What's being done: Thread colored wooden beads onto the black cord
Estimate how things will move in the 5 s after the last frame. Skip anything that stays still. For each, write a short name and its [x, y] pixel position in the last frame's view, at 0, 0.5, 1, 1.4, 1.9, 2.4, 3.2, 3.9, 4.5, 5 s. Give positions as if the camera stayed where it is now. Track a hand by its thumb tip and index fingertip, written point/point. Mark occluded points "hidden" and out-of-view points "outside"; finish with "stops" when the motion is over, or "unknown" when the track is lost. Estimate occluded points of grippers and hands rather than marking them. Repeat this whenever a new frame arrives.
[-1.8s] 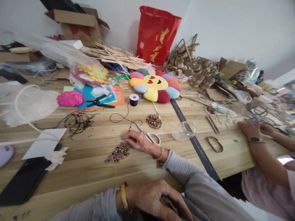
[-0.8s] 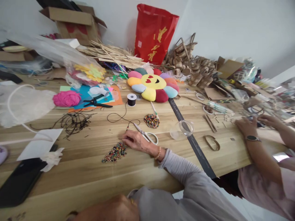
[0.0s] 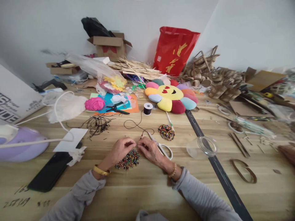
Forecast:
left hand: [136, 144]/[136, 148] [136, 149]/[137, 151] [136, 150]/[137, 152] [133, 145]/[135, 147] [133, 147]/[135, 150] [132, 145]/[133, 146] [133, 146]/[132, 145] stops

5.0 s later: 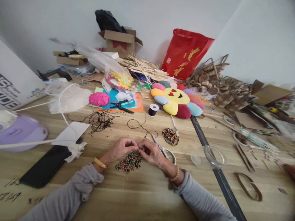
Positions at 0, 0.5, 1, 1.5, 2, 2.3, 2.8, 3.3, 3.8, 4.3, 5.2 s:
left hand: [138, 148]/[137, 150] [138, 145]/[136, 147] [138, 145]/[136, 147] [140, 150]/[140, 152] [141, 152]/[142, 155] [141, 151]/[142, 154] [138, 144]/[136, 143] [137, 145]/[136, 143] [137, 145]/[136, 143] [138, 146]/[137, 144] [138, 146]/[136, 147]
right hand: [138, 150]/[139, 151] [143, 148]/[140, 145] [140, 146]/[140, 148] [143, 143]/[143, 146] [143, 143]/[143, 146] [143, 143]/[143, 146] [141, 144]/[142, 147] [142, 145]/[141, 148] [142, 145]/[141, 148] [141, 145]/[141, 148] [140, 147]/[140, 149]

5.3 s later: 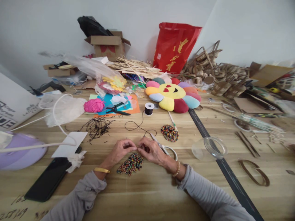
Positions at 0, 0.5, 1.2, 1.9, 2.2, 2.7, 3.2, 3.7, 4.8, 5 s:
left hand: [137, 148]/[135, 149] [136, 146]/[134, 148] [136, 146]/[134, 148] [136, 147]/[135, 148] [137, 148]/[136, 150] [139, 151]/[139, 153] [138, 151]/[140, 152] [139, 153]/[140, 154] [136, 146]/[135, 145] [135, 144]/[135, 144]
right hand: [138, 150]/[138, 149] [140, 148]/[140, 149] [138, 148]/[138, 150] [140, 145]/[140, 148] [142, 142]/[142, 145] [145, 137]/[145, 140] [144, 137]/[144, 140] [143, 139]/[143, 142] [141, 144]/[141, 148] [141, 145]/[140, 148]

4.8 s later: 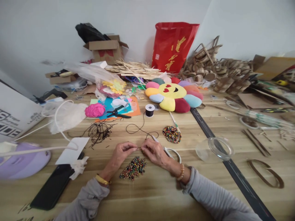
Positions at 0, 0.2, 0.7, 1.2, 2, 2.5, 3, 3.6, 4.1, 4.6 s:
left hand: [138, 149]/[137, 149] [137, 148]/[136, 147] [137, 149]/[137, 149] [137, 149]/[136, 149] [136, 150]/[137, 150] [136, 150]/[137, 150] [138, 152]/[137, 153] [138, 151]/[136, 153] [138, 152]/[136, 154] [139, 154]/[139, 155]
right hand: [142, 148]/[143, 151] [142, 148]/[142, 151] [143, 149]/[142, 151] [143, 149]/[142, 152] [142, 149]/[142, 153] [142, 149]/[141, 153] [141, 151]/[139, 154] [143, 150]/[142, 150] [140, 153]/[139, 153] [142, 149]/[142, 151]

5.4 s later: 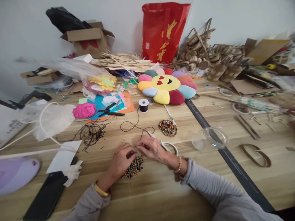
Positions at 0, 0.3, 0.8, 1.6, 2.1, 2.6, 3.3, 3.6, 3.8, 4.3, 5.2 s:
small wooden bead: hidden [137, 145] [133, 145] [134, 148] [134, 148] [135, 149] [135, 151] [138, 148] hidden hidden hidden
left hand: [136, 153]/[136, 157] [136, 145]/[135, 146] [133, 147]/[132, 146] [134, 151]/[132, 149] [133, 150]/[132, 150] [134, 150]/[134, 149] [136, 151]/[133, 153] [134, 149]/[131, 151] [135, 149]/[132, 151] [134, 147]/[131, 150] [133, 156]/[134, 159]
right hand: [138, 146]/[138, 149] [140, 141]/[141, 143] [139, 145]/[139, 147] [138, 149]/[138, 150] [138, 149]/[138, 151] [138, 149]/[137, 151] [137, 152]/[136, 153] [140, 150]/[137, 148] [136, 152]/[135, 151] [137, 148]/[137, 149] [138, 145]/[138, 148]

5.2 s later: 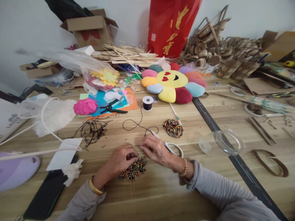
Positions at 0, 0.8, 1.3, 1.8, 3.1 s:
left hand: [136, 156]/[136, 159] [134, 149]/[133, 147] [135, 149]/[134, 148] [135, 149]/[134, 148] [137, 151]/[137, 149]

